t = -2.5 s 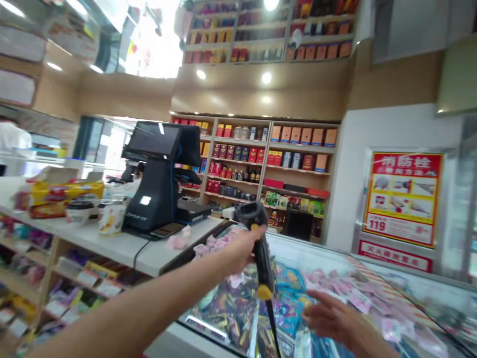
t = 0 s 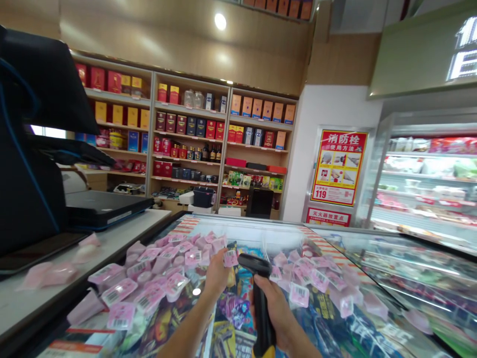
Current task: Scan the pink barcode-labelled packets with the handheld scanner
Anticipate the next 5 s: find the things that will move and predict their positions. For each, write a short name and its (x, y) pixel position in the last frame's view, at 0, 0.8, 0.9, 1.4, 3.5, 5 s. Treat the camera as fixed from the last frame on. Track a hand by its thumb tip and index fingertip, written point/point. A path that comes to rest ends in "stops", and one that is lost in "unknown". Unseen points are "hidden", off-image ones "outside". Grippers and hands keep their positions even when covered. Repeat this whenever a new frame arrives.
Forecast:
black and yellow handheld barcode scanner: (261, 291) (297, 272) (291, 273) (252, 290) (206, 287) (161, 325)
pink barcode-labelled packet: (230, 259) (273, 265) (273, 265) (273, 265) hidden hidden
left hand: (231, 258)/(228, 251) (270, 264)/(267, 256) (259, 262)/(256, 253) (219, 261)/(217, 256) (206, 275)/(219, 278) (176, 308)/(172, 324)
right hand: (257, 273)/(250, 288) (290, 254)/(290, 266) (285, 256)/(285, 270) (249, 271)/(247, 285) (211, 270)/(205, 271) (259, 256)/(261, 250)

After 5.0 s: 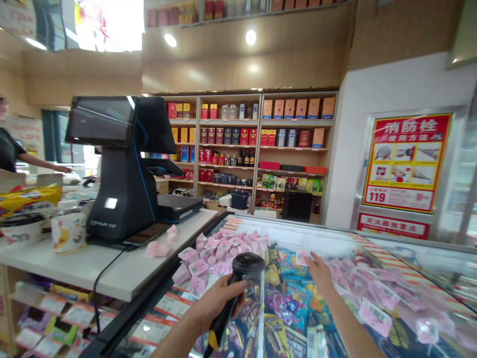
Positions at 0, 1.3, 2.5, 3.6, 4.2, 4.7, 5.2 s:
black and yellow handheld barcode scanner: (236, 290) (231, 280) (227, 274) (239, 277) (216, 269) (198, 279) (231, 294)
pink barcode-labelled packet: hidden hidden hidden hidden hidden (243, 255) (270, 255)
left hand: (244, 281)/(242, 292) (244, 274)/(240, 288) (238, 271)/(234, 281) (253, 271)/(249, 283) (228, 264)/(224, 278) (213, 276)/(209, 287) (244, 299)/(238, 307)
right hand: (304, 255)/(305, 250) (324, 267)/(324, 263) (254, 252)/(251, 242) (306, 259)/(303, 252) (266, 249)/(264, 242) (246, 256)/(245, 253) (276, 252)/(277, 255)

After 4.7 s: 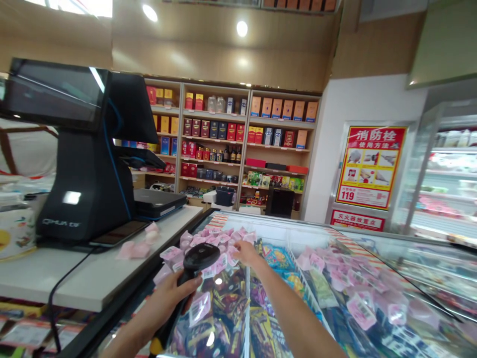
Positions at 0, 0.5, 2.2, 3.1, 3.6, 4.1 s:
black and yellow handheld barcode scanner: (188, 280) (224, 294) (289, 272) (291, 287) (328, 279) (364, 284)
pink barcode-labelled packet: (233, 253) (260, 252) (320, 261) (320, 261) hidden hidden
pink barcode-labelled packet: hidden hidden (224, 262) (250, 256) (270, 258) hidden
left hand: (204, 276)/(200, 288) (238, 298)/(231, 307) (263, 272)/(255, 248) (242, 254)/(239, 252) (258, 255)/(253, 251) unknown
right hand: (235, 254)/(234, 251) (265, 248)/(266, 251) (289, 261)/(285, 262) (286, 265)/(281, 278) (321, 261)/(319, 271) (357, 267)/(353, 275)

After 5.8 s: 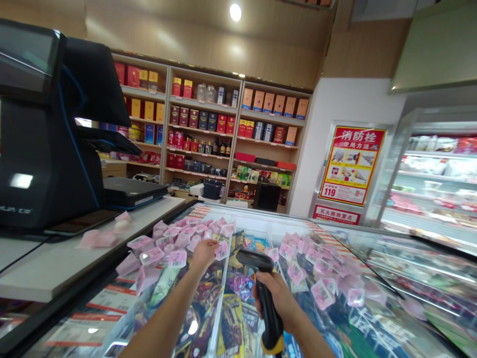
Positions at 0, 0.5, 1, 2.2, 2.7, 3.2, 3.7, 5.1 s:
black and yellow handheld barcode scanner: (264, 291) (282, 273) (307, 265) (255, 288) (268, 279) (313, 270) (297, 271) (252, 282)
pink barcode-labelled packet: (221, 251) hidden hidden (274, 249) stops
pink barcode-labelled packet: hidden hidden hidden (216, 249) (227, 246) (264, 246) stops
right hand: (258, 271)/(252, 284) (278, 257)/(274, 269) (303, 252)/(302, 262) (249, 271)/(247, 289) (264, 261)/(260, 279) (308, 254)/(304, 262) (292, 255)/(291, 267) (247, 264)/(244, 281)

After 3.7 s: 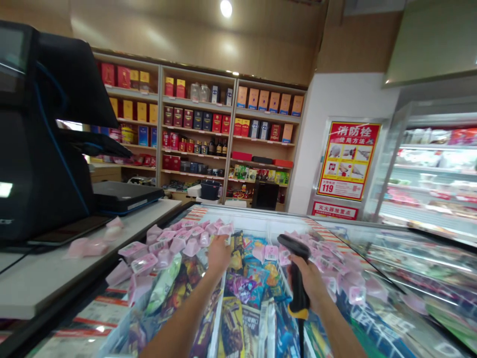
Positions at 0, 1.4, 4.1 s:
black and yellow handheld barcode scanner: (297, 271) (250, 286) (247, 280)
left hand: (224, 240)/(222, 234) (203, 238)/(206, 238) unknown
right hand: (291, 255)/(290, 268) (244, 268)/(241, 285) (242, 262)/(239, 279)

